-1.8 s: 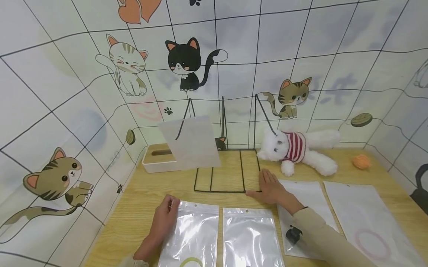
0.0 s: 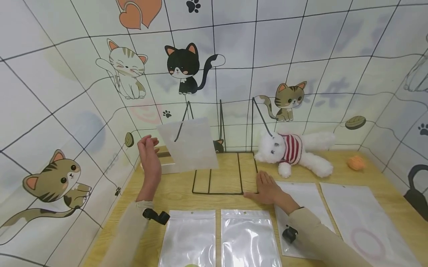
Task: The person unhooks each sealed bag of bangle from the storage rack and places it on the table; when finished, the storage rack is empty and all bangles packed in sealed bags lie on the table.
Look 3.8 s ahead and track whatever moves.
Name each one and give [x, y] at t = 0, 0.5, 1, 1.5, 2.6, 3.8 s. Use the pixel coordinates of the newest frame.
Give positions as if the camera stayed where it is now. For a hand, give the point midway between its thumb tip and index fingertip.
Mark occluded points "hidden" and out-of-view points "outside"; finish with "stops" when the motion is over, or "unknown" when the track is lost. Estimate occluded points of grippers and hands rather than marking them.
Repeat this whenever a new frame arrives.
translucent white sealed bag: [190, 145] [190, 145] [190, 144] [182, 156] [143, 186] [140, 216]
left hand: [152, 138] [159, 128] [165, 133] [157, 138] [122, 158] [132, 187]

